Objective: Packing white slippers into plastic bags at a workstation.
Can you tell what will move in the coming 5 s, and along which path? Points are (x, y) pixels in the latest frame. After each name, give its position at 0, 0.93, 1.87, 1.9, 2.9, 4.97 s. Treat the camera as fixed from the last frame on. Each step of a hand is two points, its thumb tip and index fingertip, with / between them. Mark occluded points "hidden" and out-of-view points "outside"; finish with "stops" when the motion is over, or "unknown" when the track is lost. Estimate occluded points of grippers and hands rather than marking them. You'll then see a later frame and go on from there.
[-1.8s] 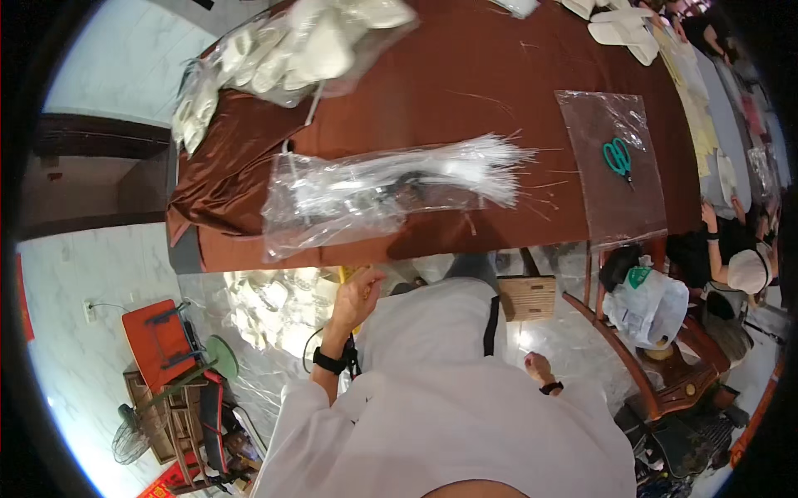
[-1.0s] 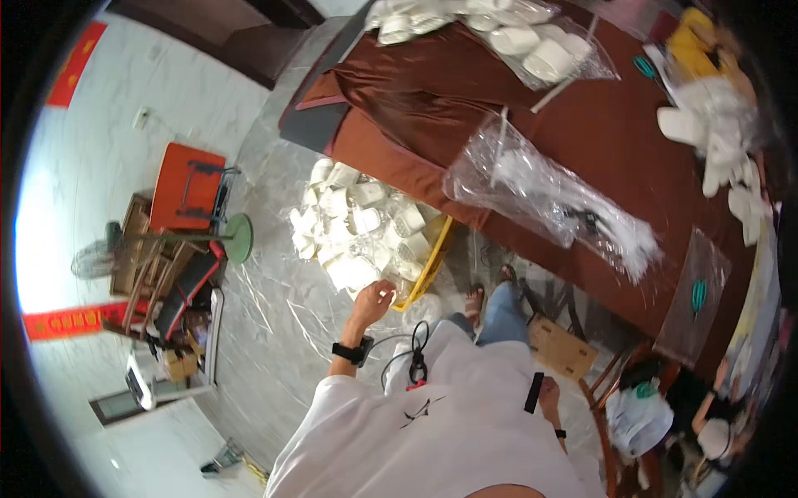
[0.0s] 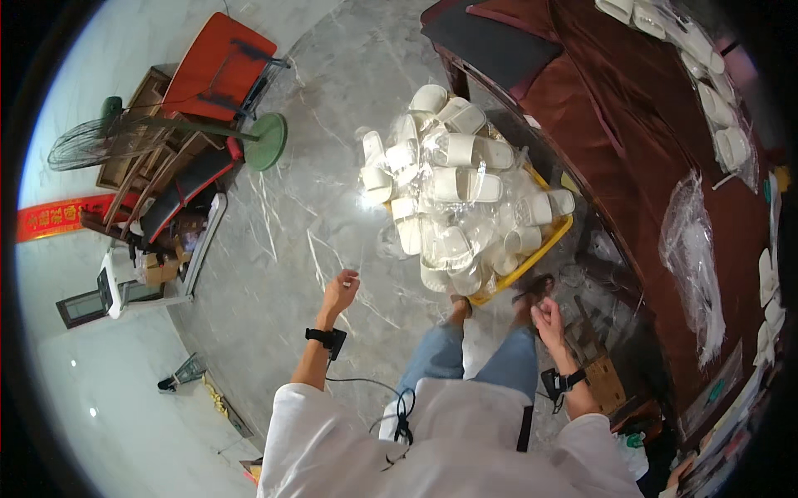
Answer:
bundle of bagged white slippers: (459, 253) (467, 249) (467, 268) (470, 267) hidden hidden
left hand: (358, 281)/(354, 272) (440, 240)/(424, 240) (456, 278)/(456, 271) (456, 281)/(456, 274) unknown
right hand: (533, 310)/(545, 299) (500, 243)/(522, 239) (482, 263)/(510, 253) (483, 266)/(513, 256) unknown

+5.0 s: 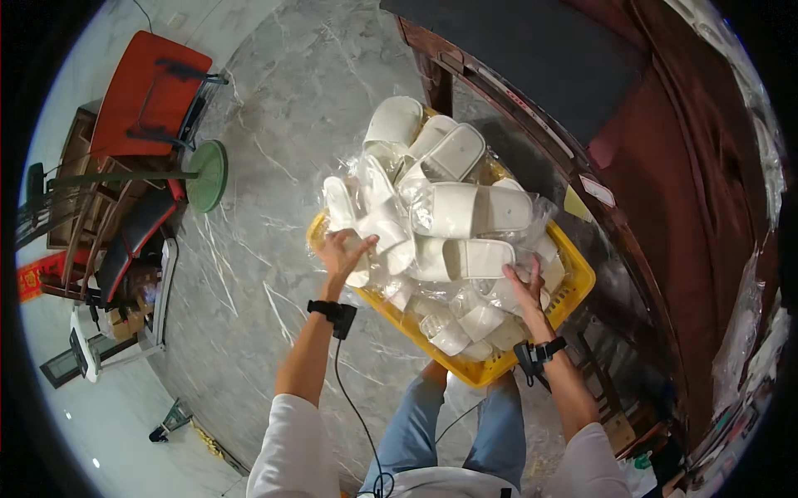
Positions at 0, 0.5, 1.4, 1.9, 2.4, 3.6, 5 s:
bundle of bagged white slippers: (430, 230) (456, 246) (646, 438) hidden hidden hidden hidden
bundle of bagged white slippers: (424, 143) (424, 143) (424, 143) (424, 143) (424, 143) (424, 143) (430, 196)
left hand: (379, 240)/(356, 232) (430, 275)/(407, 275) (336, 409)/(334, 369) unknown
right hand: (506, 268)/(536, 255) (511, 262)/(522, 264) (623, 461)/(607, 426) unknown

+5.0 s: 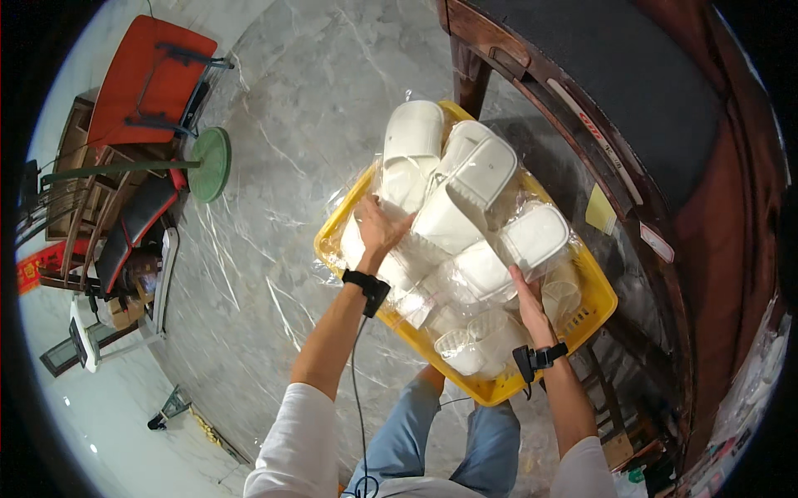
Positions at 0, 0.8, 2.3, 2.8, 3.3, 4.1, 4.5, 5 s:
bundle of bagged white slippers: (459, 212) (496, 328) hidden (757, 347) (730, 319) hidden hidden hidden
bundle of bagged white slippers: hidden (386, 258) (386, 258) (386, 258) (386, 258) (429, 282) (436, 281) (429, 315)
left hand: (414, 214)/(377, 193) (434, 348)/(431, 318) unknown
right hand: (510, 268)/(531, 259) (529, 362)/(528, 346) unknown

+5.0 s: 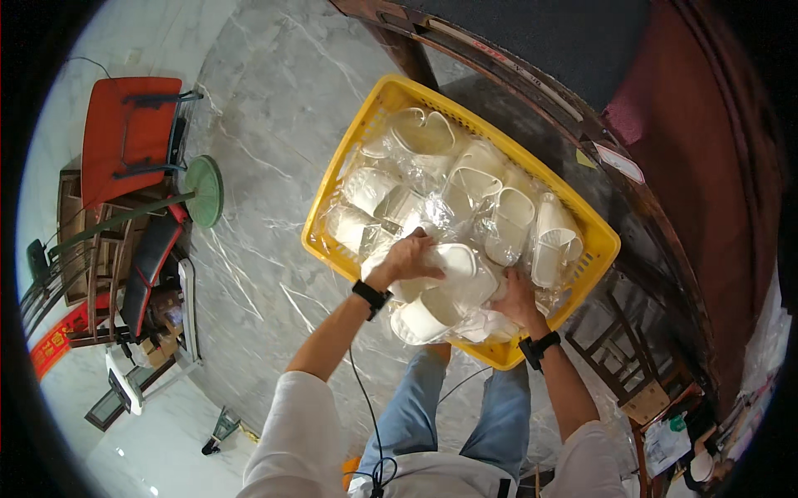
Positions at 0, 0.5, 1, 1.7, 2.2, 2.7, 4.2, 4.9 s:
bundle of bagged white slippers: (436, 286) (429, 259) (420, 277) hidden hidden hidden hidden hidden
left hand: (440, 275)/(435, 240) (394, 211)/(360, 183) (364, 236)/(340, 208) unknown
right hand: (487, 302)/(510, 269) (482, 291)/(492, 267) (507, 322)/(515, 299) unknown

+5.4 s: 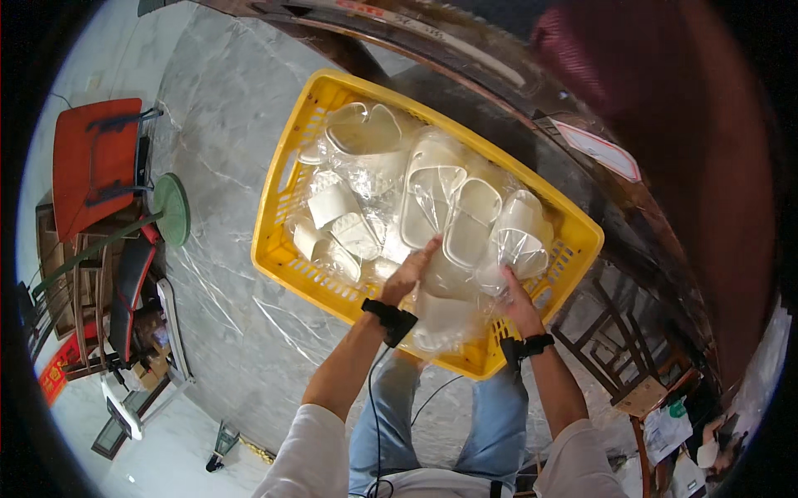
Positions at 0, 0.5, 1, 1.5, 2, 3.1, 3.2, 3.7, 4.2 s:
bundle of bagged white slippers: (468, 237) (415, 289) hidden hidden hidden hidden hidden hidden hidden
bundle of bagged white slippers: hidden hidden hidden hidden hidden hidden hidden (484, 393) (417, 238)
left hand: (434, 249)/(448, 239) (399, 293)/(416, 285) unknown
right hand: (502, 264)/(492, 264) (486, 342)/(472, 332) unknown

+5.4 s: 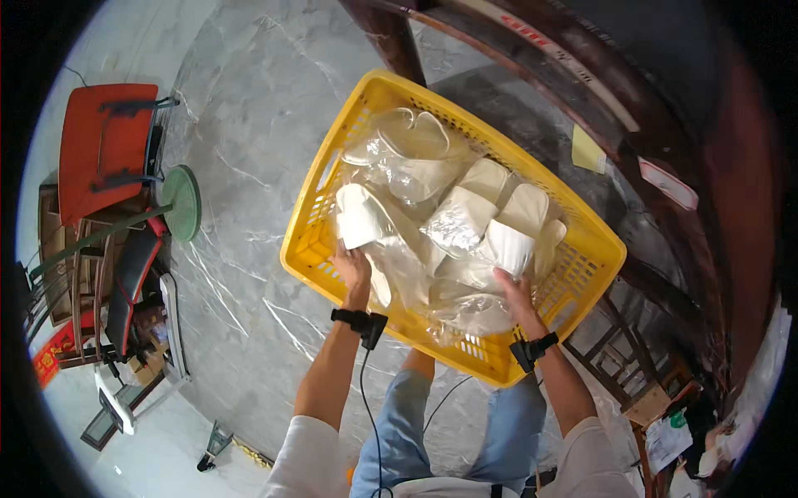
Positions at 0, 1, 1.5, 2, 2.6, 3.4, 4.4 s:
bundle of bagged white slippers: (443, 249) (438, 377) hidden hidden hidden hidden hidden
left hand: (358, 244)/(354, 237) (235, 465)/(226, 438) unknown
right hand: (500, 272)/(506, 266) outside/(535, 488) unknown

